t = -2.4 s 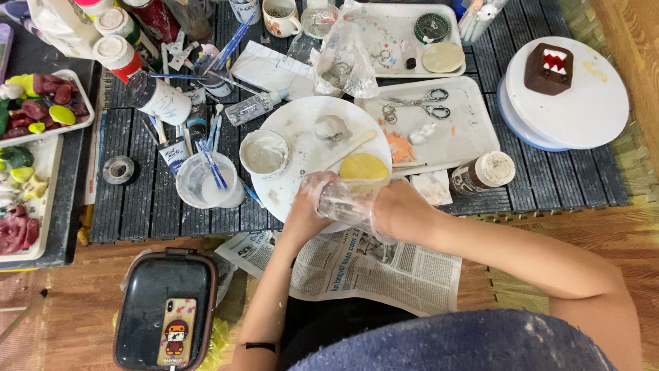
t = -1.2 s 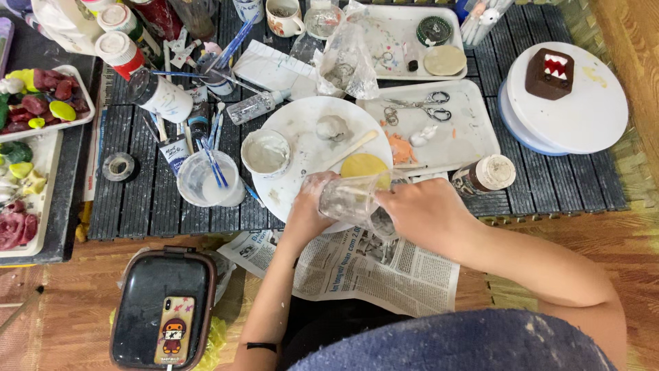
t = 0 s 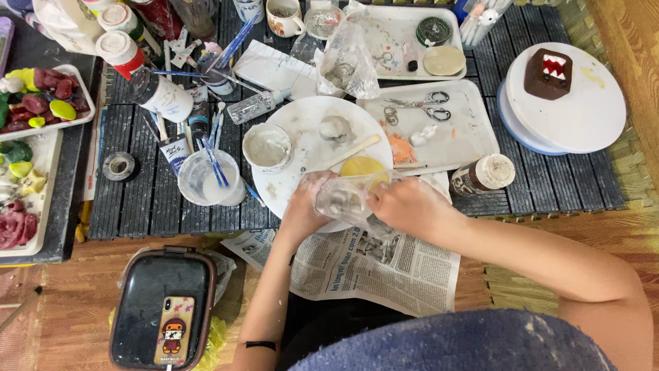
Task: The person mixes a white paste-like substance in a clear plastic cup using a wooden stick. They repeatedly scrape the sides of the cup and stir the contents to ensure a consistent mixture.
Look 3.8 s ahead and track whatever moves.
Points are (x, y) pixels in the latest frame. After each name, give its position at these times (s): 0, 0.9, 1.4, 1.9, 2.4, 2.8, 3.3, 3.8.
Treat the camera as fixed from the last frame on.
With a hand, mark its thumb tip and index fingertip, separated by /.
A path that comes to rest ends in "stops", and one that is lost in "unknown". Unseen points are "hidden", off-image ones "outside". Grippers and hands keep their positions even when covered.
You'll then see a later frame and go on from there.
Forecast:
wooden stirring stick: (360, 194) (357, 198) (353, 202) (346, 202) (339, 202) (344, 201) (340, 203) (341, 208)
right hand: (389, 203)/(383, 195) (382, 199)/(383, 195) (383, 207)/(378, 203) (380, 206)/(376, 204) (373, 204)/(374, 199) (374, 196)/(369, 189) (376, 204)/(367, 199) (365, 206)/(361, 201)

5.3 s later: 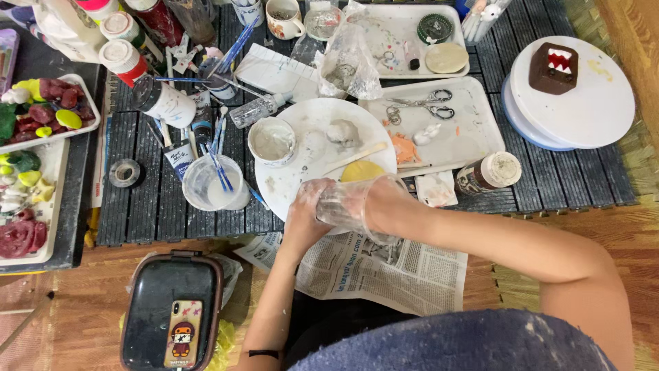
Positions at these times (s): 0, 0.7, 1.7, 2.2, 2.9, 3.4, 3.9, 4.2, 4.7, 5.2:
clear plastic mixing cup: (352, 206) (352, 209) (356, 199) (357, 203) (354, 200) (352, 198) (363, 199) (364, 197) (366, 201) (365, 211)
wooden stirring stick: hidden (347, 210) (362, 184) (365, 198) (350, 200) (353, 204) (355, 207) (370, 188) (365, 189) (351, 211)
left hand: (340, 217)/(332, 184) (341, 217)/(334, 184) (346, 216)/(331, 180) (346, 216)/(334, 182) (343, 217)/(334, 182) (344, 217)/(333, 178) (353, 214)/(340, 181) (354, 215)/(341, 181) (357, 217)/(343, 180) (351, 224)/(346, 186)
right hand: (353, 207)/(346, 200) (374, 219)/(367, 206) (396, 193)/(388, 182) (392, 198)/(384, 197) (363, 197)/(363, 199) (364, 200)/(372, 202) (360, 213)/(361, 210) (390, 197)/(394, 194) (381, 193)/(386, 193) (383, 216)/(356, 203)

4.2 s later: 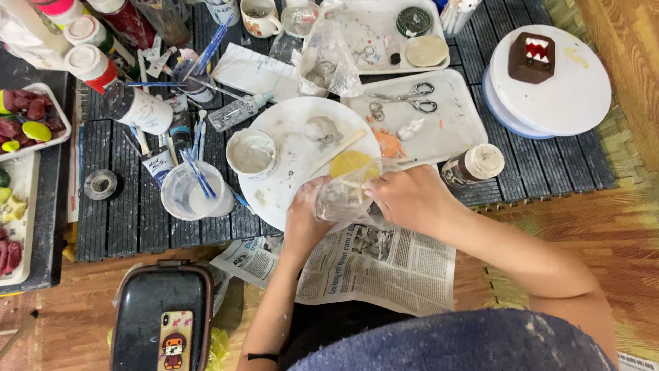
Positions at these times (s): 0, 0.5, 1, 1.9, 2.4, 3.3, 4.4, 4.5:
clear plastic mixing cup: (350, 196) (353, 200) (352, 210) (355, 208) stops
wooden stirring stick: (355, 187) (351, 188) (338, 210) (348, 212) (358, 207) stops
right hand: (375, 194)/(379, 191) (367, 191)/(371, 191) (370, 214)/(343, 202) (360, 214)/(370, 217) (380, 216)/(367, 208) (366, 216)/(360, 214) (369, 213)/(365, 214) (376, 215)/(362, 213)

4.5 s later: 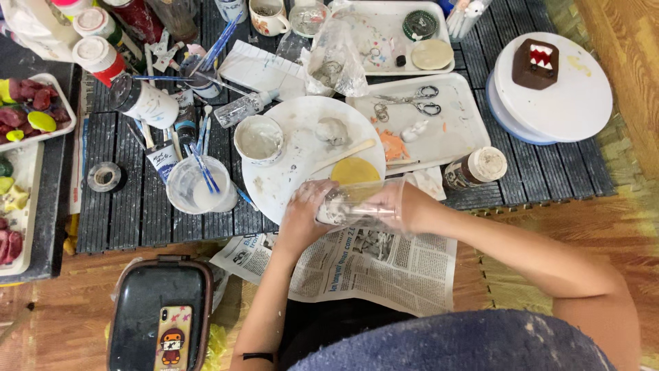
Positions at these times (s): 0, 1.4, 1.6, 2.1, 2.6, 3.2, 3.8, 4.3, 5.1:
clear plastic mixing cup: (360, 205) (332, 186) (333, 184) (329, 179) (324, 179) (320, 183) stops
wooden stirring stick: (362, 209) (378, 182) (383, 180) (395, 174) (399, 165) (339, 181) (316, 192) (312, 187) (315, 194)
left hand: (338, 223)/(335, 183) (337, 212)/(304, 188) (341, 211)/(308, 188) (340, 207)/(304, 184) (340, 209)/(293, 182) (337, 210)/(287, 178) (334, 213)/(298, 188) (336, 211)/(296, 186) (332, 215)/(298, 186)
right hand: (381, 216)/(366, 213) (379, 194)/(384, 182) (381, 192)/(386, 180) (398, 186)/(399, 170) (413, 175)/(418, 165) (343, 182)/(335, 168) (327, 185)/(326, 179) (331, 177)/(327, 174) (331, 186)/(329, 188)

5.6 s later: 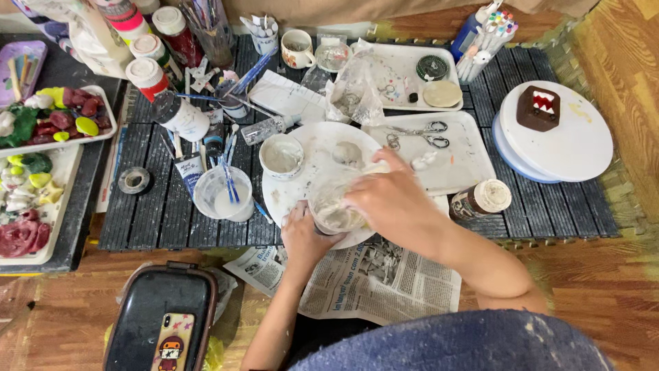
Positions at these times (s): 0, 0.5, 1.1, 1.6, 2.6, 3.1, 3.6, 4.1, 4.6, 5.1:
clear plastic mixing cup: (336, 206) (337, 208) (336, 208) (323, 201) (294, 154) stops
wooden stirring stick: (340, 205) (340, 204) (341, 204) (295, 161) stops
round yellow sponge: (362, 221) (362, 221) (362, 221) (362, 221) (347, 220) (331, 219) (174, 259) (141, 218) (147, 224) (147, 224)
plastic water cup with blue brushes: (223, 194) (223, 194) (223, 194) (223, 194) (223, 194) (223, 194) (223, 194) (223, 194) (220, 182) (132, 177)
grey clay lump: (347, 153) (347, 153) (347, 153) (347, 153) (349, 172) (351, 168) (348, 165) (348, 162) (351, 167) (348, 162)
left hand: (345, 234)/(320, 208) (345, 237)/(320, 206) (344, 233)/(319, 205) (344, 227)/(306, 200) (351, 260)/(342, 230) (319, 240)/(310, 226) (141, 274)/(136, 271) (112, 221)/(102, 222) (246, 191)/(189, 168) (166, 176)/(99, 175)
right hand: (365, 203)/(350, 205) (360, 200)/(348, 204) (364, 204)/(350, 211) (371, 159)/(367, 132) (337, 169)/(345, 163) (334, 160)/(344, 163) (336, 161)/(340, 160) (332, 156)/(338, 158) (331, 167)/(342, 150) (333, 159)/(340, 157)

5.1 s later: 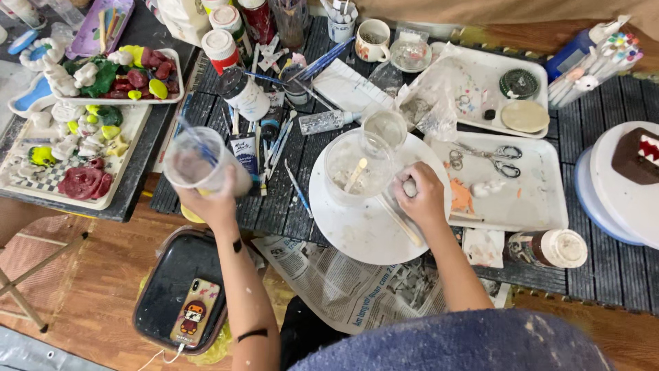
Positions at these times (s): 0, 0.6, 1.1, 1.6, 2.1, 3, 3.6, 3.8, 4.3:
clear plastic mixing cup: (357, 166) (357, 166) (358, 184) (375, 226) (371, 241) (377, 232) (360, 207) (364, 200) (371, 201)
wooden stirring stick: (356, 174) (356, 174) (364, 186) (377, 215) (372, 233) (376, 227) (362, 218) (374, 196) (375, 186)
left hand: (232, 166)/(175, 155) (200, 157)/(139, 180) (382, 225)/(336, 168) (383, 233)/(359, 189) (378, 244)/(361, 200) (382, 240)/(363, 193) (381, 234)/(364, 191) (384, 226)/(355, 182) (388, 232)/(366, 188)
right hand: (395, 182)/(404, 182) (394, 190)/(401, 169) (372, 191)/(377, 172) (400, 222)/(381, 207) (403, 253)/(390, 239) (387, 229)/(380, 222) (359, 213)/(361, 212) (377, 199)/(375, 198) (380, 189)/(379, 193)

